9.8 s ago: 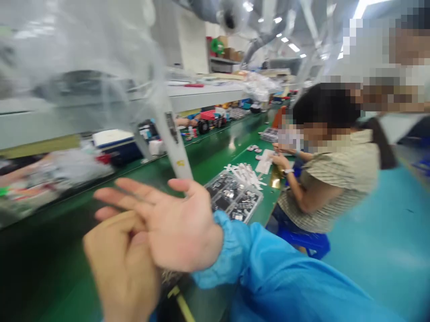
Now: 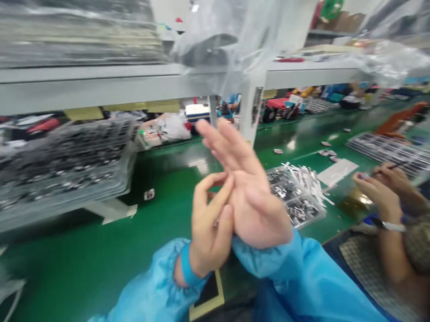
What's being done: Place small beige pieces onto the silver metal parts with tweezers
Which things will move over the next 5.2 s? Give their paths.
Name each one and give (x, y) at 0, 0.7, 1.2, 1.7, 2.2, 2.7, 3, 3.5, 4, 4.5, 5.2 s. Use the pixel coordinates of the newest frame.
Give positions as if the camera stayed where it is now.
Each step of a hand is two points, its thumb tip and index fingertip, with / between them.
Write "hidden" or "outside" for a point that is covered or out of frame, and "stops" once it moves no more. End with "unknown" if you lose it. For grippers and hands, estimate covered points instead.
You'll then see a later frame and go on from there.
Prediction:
black tweezers: hidden hidden hidden hidden hidden hidden (173, 287) (173, 287) (208, 253) (215, 247) (217, 240)
small purple and silver casing: (149, 194) (149, 194) (149, 194) (149, 194) (149, 194) (149, 194) (149, 194) (150, 209) (151, 224) (151, 238) (180, 255)
right hand: (226, 191)/(205, 119) (272, 187)/(258, 127) (290, 171)/(256, 117) (302, 180)/(270, 112) (275, 182)/(266, 101) (245, 195)/(246, 116) (220, 219)/(211, 181) (198, 250)/(190, 247) (218, 253)/(223, 252) (213, 250)/(212, 248) (209, 243)/(212, 242)

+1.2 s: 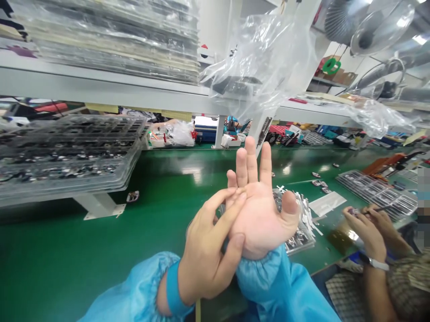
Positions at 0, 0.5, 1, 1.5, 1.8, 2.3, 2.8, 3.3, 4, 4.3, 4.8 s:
black tweezers: hidden hidden hidden hidden (173, 292) (173, 292) (197, 268) (207, 261) (209, 254) stops
small purple and silver casing: (133, 197) (133, 197) (133, 197) (133, 197) (133, 197) (136, 216) (139, 234) (142, 251) (169, 263) stops
left hand: (239, 232)/(245, 197) (236, 233)/(233, 200) (236, 230)/(233, 197) (238, 231)/(233, 199) (183, 183)/(182, 182) (150, 192)/(139, 188) (145, 194)/(139, 190) (171, 218)/(169, 211) (187, 259)/(185, 256) stops
right hand: (299, 194)/(273, 144) (311, 203)/(285, 142) (296, 200)/(283, 134) (269, 207)/(270, 144) (241, 225)/(239, 191) (198, 258)/(190, 254) (207, 270)/(212, 270) (203, 265)/(203, 263) (199, 257)/(202, 256) stops

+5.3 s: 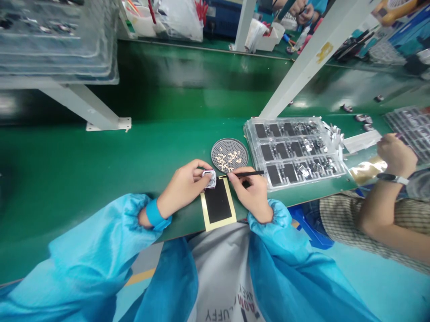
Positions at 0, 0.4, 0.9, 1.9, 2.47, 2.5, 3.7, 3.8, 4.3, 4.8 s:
black tweezers: (245, 174) (244, 174) (246, 177) (241, 183) (246, 183) (246, 183) (244, 184) (244, 184) (241, 185) (241, 189)
right hand: (232, 175)/(232, 174) (231, 175)/(231, 174) (231, 176)/(232, 174) (226, 182)/(226, 178) (230, 182)/(231, 180) (230, 182)/(231, 180) (228, 182)/(230, 181) (229, 182)/(229, 181) (227, 183)/(227, 181) (228, 185)/(225, 185)

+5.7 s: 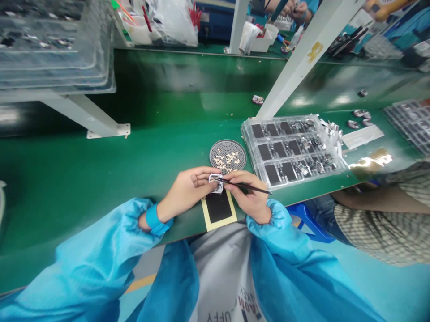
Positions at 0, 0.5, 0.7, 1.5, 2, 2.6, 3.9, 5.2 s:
black tweezers: (245, 186) (246, 181) (246, 179) (247, 180) (320, 161) (320, 138) (240, 174) (232, 172)
small purple and silver casing: (216, 183) (218, 186) (217, 184) (209, 177) (210, 176) (213, 183) (216, 178) (214, 177)
small screen module with circuit board: hidden hidden hidden hidden hidden (311, 145) (220, 176) (216, 177)
left hand: (221, 185)/(221, 172) (220, 186)/(223, 173) (218, 184)/(222, 172) (211, 173)/(214, 164) (219, 177)/(215, 161) (223, 181)/(218, 172) (218, 184)/(219, 166) (214, 178)/(221, 166)
right hand: (227, 187)/(231, 183) (230, 183)/(236, 181) (230, 181)/(237, 178) (229, 183)/(234, 181) (312, 155)/(295, 156) (309, 143)/(314, 147) (224, 179)/(233, 175) (214, 177)/(222, 176)

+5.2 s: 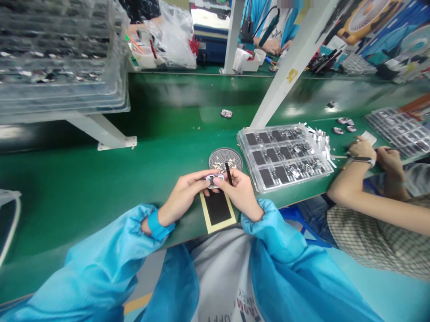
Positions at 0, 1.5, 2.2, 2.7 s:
black tweezers: (229, 175) (226, 181) (235, 186) (235, 184)
small purple and silver casing: (214, 181) (208, 179) (204, 169) (183, 122)
small screen module with circuit board: (215, 181) (209, 179) (205, 169) (183, 122)
left hand: (213, 181)/(219, 171) (211, 180)/(216, 173) (205, 168)/(203, 161) (203, 132)/(197, 121)
right hand: (214, 180)/(220, 180) (216, 183)/(214, 183) (230, 186)/(226, 186) (244, 197)/(230, 186)

